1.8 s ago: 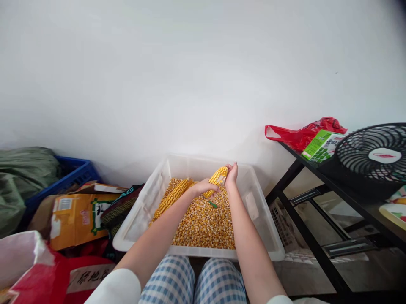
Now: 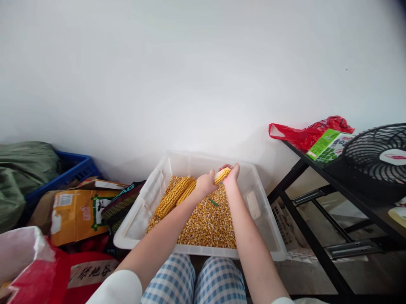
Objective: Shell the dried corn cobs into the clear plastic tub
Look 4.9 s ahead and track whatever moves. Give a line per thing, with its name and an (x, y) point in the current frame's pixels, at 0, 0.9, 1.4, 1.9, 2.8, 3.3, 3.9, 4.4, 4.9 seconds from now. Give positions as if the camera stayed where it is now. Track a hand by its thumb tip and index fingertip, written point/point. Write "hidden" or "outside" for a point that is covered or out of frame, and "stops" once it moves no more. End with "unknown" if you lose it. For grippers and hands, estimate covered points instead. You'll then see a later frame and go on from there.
partly shelled corn cob: (219, 177) (220, 178) (220, 178) (220, 176) (215, 177) (211, 175) (207, 171) (208, 175) (209, 178)
left hand: (217, 186)/(214, 178) (221, 189)/(216, 180) (222, 189)/(218, 179) (223, 188)/(217, 178) (221, 187)/(222, 180) (212, 166)/(216, 172) (207, 166)/(208, 178) (206, 167)/(211, 176) (201, 163)/(208, 176)
right hand: (236, 165)/(227, 167) (238, 165)/(227, 167) (234, 163)/(226, 168) (239, 161)/(228, 165) (235, 161)/(226, 164) (218, 161)/(218, 162) (211, 164)/(211, 170) (210, 167)/(211, 173) (217, 166)/(215, 171)

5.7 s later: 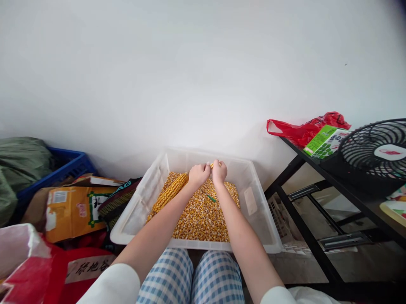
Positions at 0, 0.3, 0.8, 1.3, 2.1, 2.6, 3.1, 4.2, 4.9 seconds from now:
partly shelled corn cob: (209, 167) (209, 167) (206, 171) (201, 180) (199, 180) (206, 173) (212, 170) (193, 172) (188, 168)
left hand: (210, 164)/(208, 172) (211, 164)/(207, 169) (207, 163)/(209, 172) (201, 164)/(208, 174) (199, 158)/(206, 173) (212, 181)/(211, 182) (216, 178)/(211, 174) (185, 155)/(193, 161) (177, 154)/(182, 158)
right hand: (218, 161)/(215, 166) (217, 162)/(215, 166) (212, 162)/(211, 166) (208, 163)/(207, 168) (208, 162)/(207, 169) (208, 163)/(210, 165) (221, 157)/(218, 163) (192, 182)/(193, 174) (189, 179)/(193, 175)

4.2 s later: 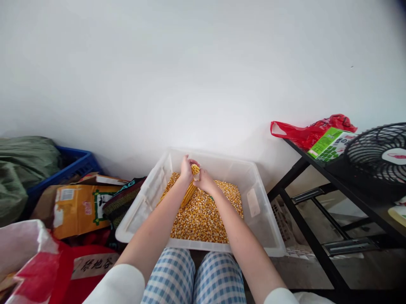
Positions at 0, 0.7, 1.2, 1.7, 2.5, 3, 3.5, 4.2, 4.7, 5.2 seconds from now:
partly shelled corn cob: (196, 172) (191, 169) (193, 171) (187, 171) (193, 169) (189, 170) (192, 168) (189, 169) (193, 166) (190, 169)
left hand: (188, 155)/(196, 162) (181, 155)/(185, 159) (177, 155)/(186, 160) (177, 158)/(184, 160) unknown
right hand: (195, 183)/(196, 174) (192, 179)/(195, 176) (189, 178)/(191, 177) (189, 182)/(193, 177) (194, 177)/(196, 171) (190, 179)/(194, 173) (189, 177)/(190, 172) (191, 178)/(195, 172) (191, 175)/(195, 171) (192, 179)/(195, 172)

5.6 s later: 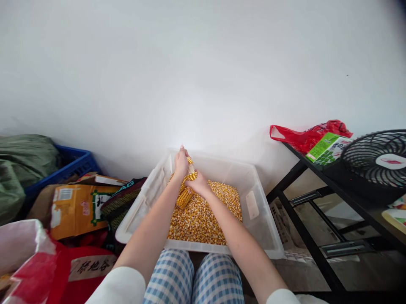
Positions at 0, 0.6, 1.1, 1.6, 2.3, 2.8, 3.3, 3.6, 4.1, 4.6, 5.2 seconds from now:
partly shelled corn cob: (191, 169) (192, 171) (193, 169) (204, 172) stops
right hand: (186, 182)/(189, 176) (198, 179)/(198, 171) (189, 180)/(192, 173) (196, 174)/(195, 176) unknown

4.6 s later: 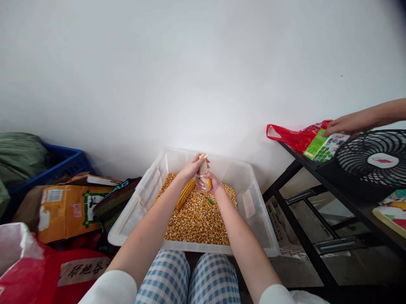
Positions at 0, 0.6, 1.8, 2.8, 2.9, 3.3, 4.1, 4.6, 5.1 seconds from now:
left hand: (206, 157)/(207, 158) (205, 156)/(205, 156) (202, 157)/(206, 153) (201, 156)/(206, 153) (202, 155)/(206, 153) (200, 155)/(204, 156) stops
right hand: (203, 176)/(201, 178) (202, 173)/(201, 178) (205, 174)/(199, 176) (206, 171)/(201, 175) (207, 170)/(201, 175) (201, 172)/(197, 177) (197, 173)/(195, 174) (195, 172)/(194, 172) (195, 172)/(196, 170)

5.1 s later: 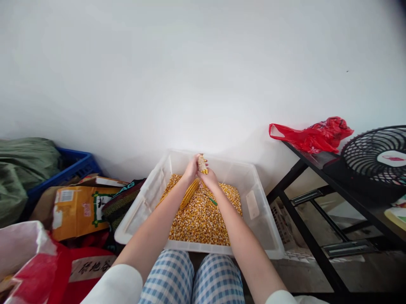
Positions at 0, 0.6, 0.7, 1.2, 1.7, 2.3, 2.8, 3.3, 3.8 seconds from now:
left hand: (200, 154)/(203, 156) (197, 152)/(203, 152) (197, 152)/(201, 154) (198, 154)/(201, 156) (198, 153)/(201, 155) (200, 154)/(201, 154) (201, 153)/(204, 153) (206, 157)/(204, 153) (208, 163)/(208, 153)
right hand: (198, 173)/(199, 171) (196, 174)/(196, 169) (194, 176)/(197, 169) (195, 176)/(201, 170) (196, 177)/(201, 168) (195, 176)/(202, 168) (204, 171)/(209, 165) stops

